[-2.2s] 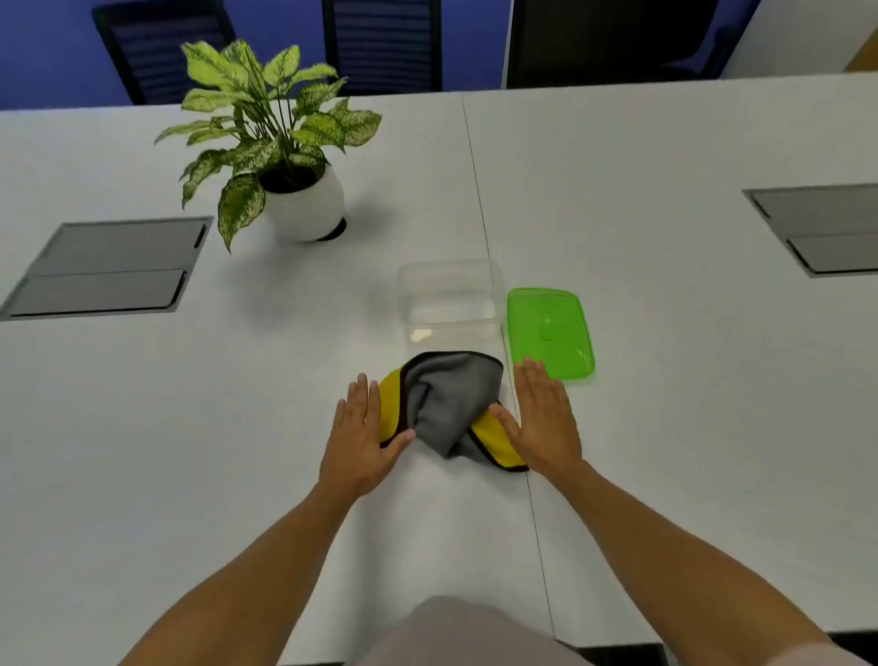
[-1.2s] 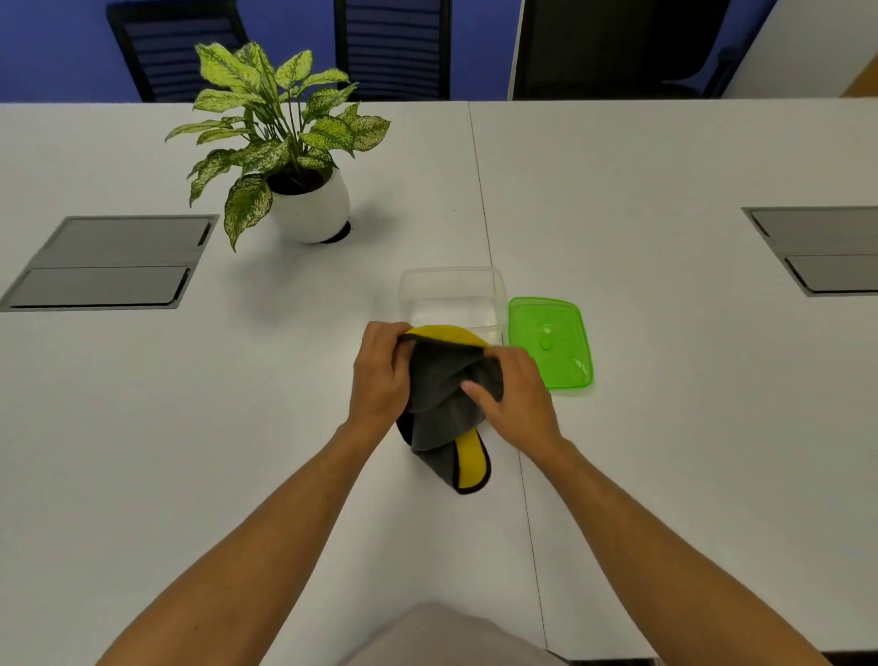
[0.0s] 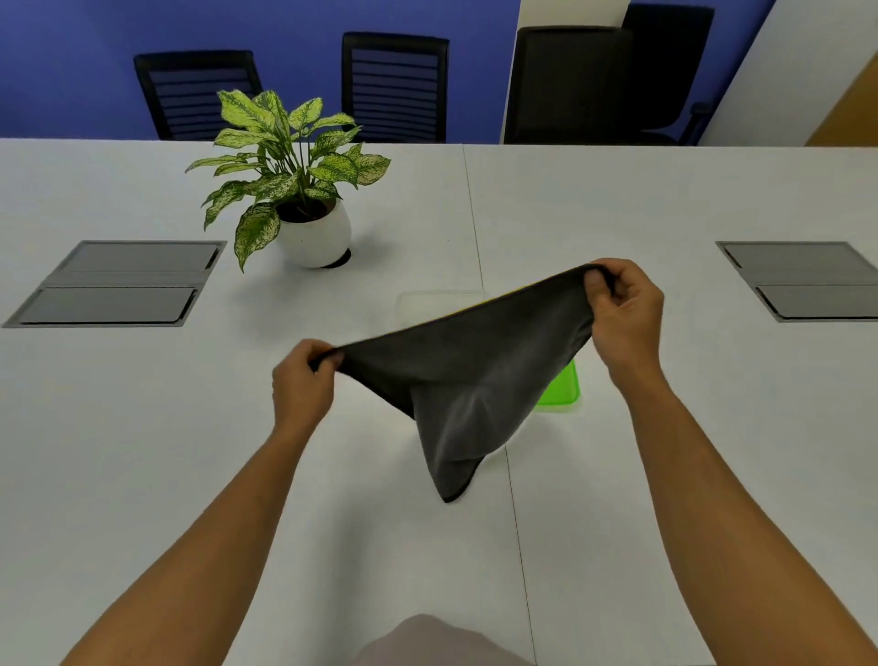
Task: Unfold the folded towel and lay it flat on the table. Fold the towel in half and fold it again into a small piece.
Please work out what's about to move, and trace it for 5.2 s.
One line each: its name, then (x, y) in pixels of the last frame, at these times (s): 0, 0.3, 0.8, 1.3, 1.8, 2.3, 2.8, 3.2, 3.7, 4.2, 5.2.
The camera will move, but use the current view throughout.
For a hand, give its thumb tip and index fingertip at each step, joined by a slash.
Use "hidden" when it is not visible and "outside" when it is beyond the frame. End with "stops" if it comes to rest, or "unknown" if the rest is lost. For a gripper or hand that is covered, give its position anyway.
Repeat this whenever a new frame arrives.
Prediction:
yellow and gray towel: (473, 371) (474, 345) (473, 349) (465, 420) (462, 441) (462, 447) (463, 449) stops
left hand: (335, 356)/(336, 353) (318, 282)/(293, 265) (298, 275)/(285, 246) (339, 344)/(340, 335) (346, 428)/(347, 419) (354, 494)/(358, 486) (351, 509)/(357, 502) (367, 493)/(350, 488) (362, 492)/(357, 499) (367, 502)/(348, 490) (374, 486)/(365, 475)
right hand: (591, 275)/(587, 268) (636, 263)/(636, 254) (654, 275)/(650, 256) (592, 346)/(581, 336) (575, 430)/(569, 416) (569, 465)/(566, 459) (578, 482)/(575, 467) (568, 478)/(580, 465) (570, 487)/(577, 478) (567, 495)/(582, 475) (558, 481)/(567, 464)

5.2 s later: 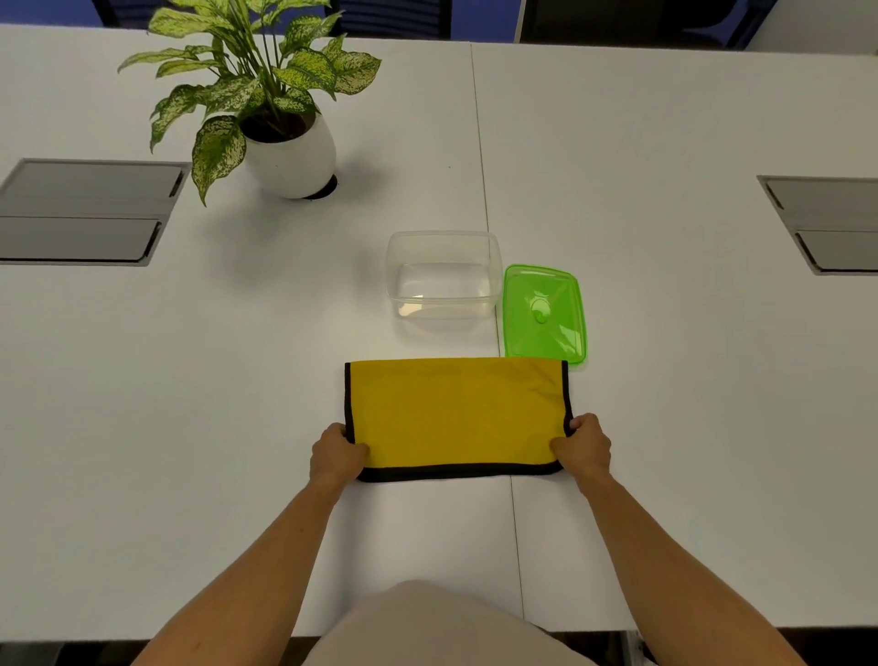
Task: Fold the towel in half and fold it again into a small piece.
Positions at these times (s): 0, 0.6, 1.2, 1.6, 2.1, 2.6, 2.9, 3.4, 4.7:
yellow and gray towel: (458, 417) (452, 402) (439, 382) (437, 393) (440, 383) (438, 368) (438, 431) stops
left hand: (363, 449)/(353, 437) (421, 368)/(418, 348) (461, 374)/(457, 334) (458, 402)/(458, 364) (408, 439)/(393, 409) (370, 420)/(373, 399) (395, 488)/(398, 461) (429, 450)/(416, 408) (400, 375)/(399, 371)
right hand: (559, 448)/(569, 430) (495, 389)/(505, 337) (469, 366)/(451, 344) (461, 378)/(458, 363) (464, 374)/(458, 349) (501, 399)/(494, 362) (499, 468)/(486, 441) (458, 443)/(468, 401) (483, 373)/(486, 377)

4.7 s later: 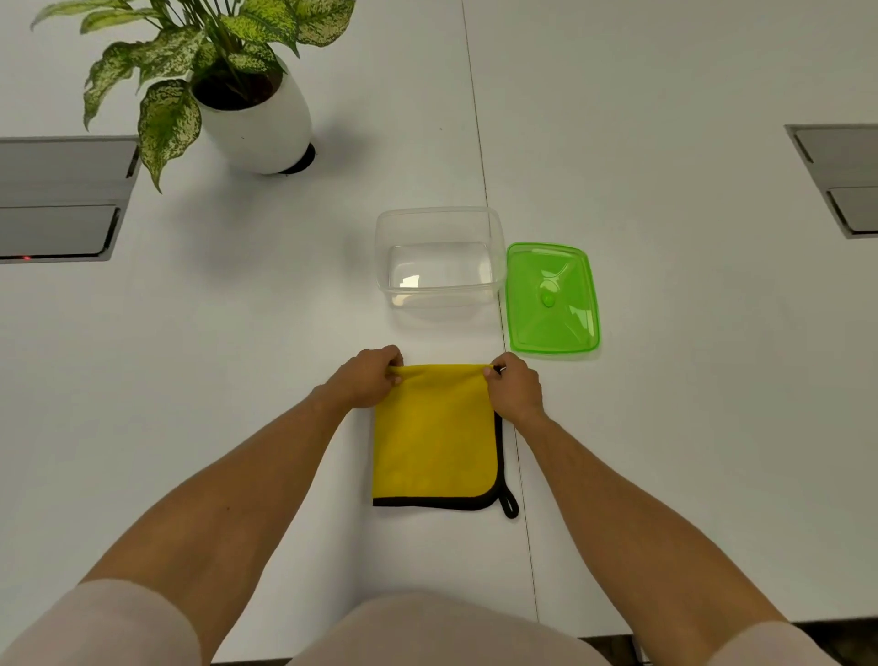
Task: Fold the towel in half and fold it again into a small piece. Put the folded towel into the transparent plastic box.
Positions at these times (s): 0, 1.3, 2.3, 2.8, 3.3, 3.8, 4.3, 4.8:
yellow and gray towel: (438, 435) (436, 442) (439, 388) (457, 345) (449, 252) (447, 243) (444, 259) (442, 261)
left hand: (397, 375)/(396, 368) (407, 422)/(396, 402) (457, 391)/(476, 380) (429, 365)/(409, 353) (410, 245)/(374, 210) (402, 266)/(403, 218) (396, 270)/(406, 245) (401, 259)/(397, 257)
right hand: (488, 368)/(491, 372) (472, 437)/(475, 427) (454, 371)/(450, 375) (472, 347)/(478, 321) (502, 260)/(520, 221) (492, 253)/(486, 225) (485, 264)/(479, 252) (490, 263)/(479, 255)

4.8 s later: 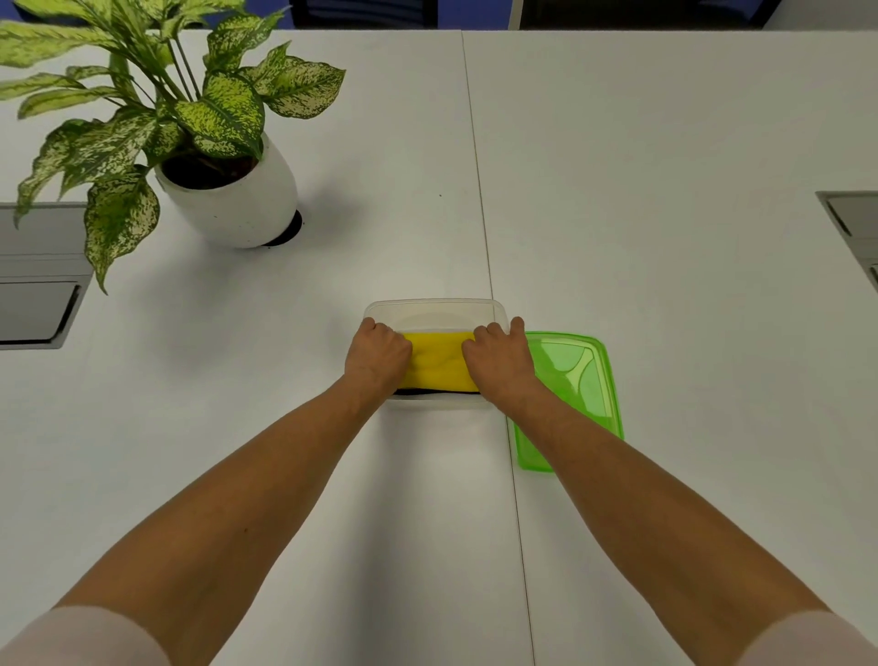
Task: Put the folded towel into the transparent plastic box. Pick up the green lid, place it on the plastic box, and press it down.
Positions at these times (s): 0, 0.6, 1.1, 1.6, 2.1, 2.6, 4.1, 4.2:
green plastic lid: (567, 398) (567, 398) (565, 400) (534, 294) (440, 342) (433, 348) stops
left hand: (391, 356)/(386, 353) (366, 341)/(344, 313) (352, 359)/(363, 350) (357, 359)/(352, 340) (359, 365)/(359, 349) (361, 349)/(360, 345) (395, 338)/(376, 334) (397, 334)/(374, 333)
right hand: (493, 365)/(481, 353) (548, 362)/(575, 343) (560, 432)/(630, 411) (581, 343)/(578, 321) (496, 390)/(450, 349) (448, 410)/(445, 352) (480, 358)/(501, 327) (486, 345)/(501, 329)

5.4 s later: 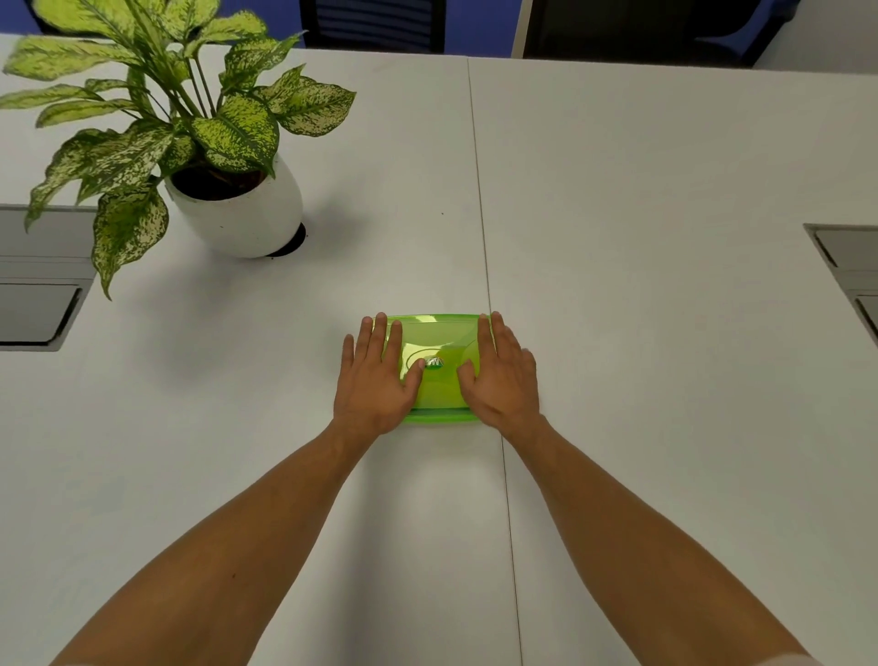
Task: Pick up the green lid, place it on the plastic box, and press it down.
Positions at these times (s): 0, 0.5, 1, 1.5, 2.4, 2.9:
left hand: (419, 360)/(391, 323) (420, 360)/(393, 321) (415, 354)/(377, 315) (371, 342)/(363, 322) (353, 337)/(333, 325) (384, 485)/(354, 431)
right hand: (466, 360)/(487, 319) (445, 357)/(488, 316) (446, 356)/(487, 314) (470, 346)/(487, 315) (477, 355)/(510, 322) (467, 493)/(505, 433)

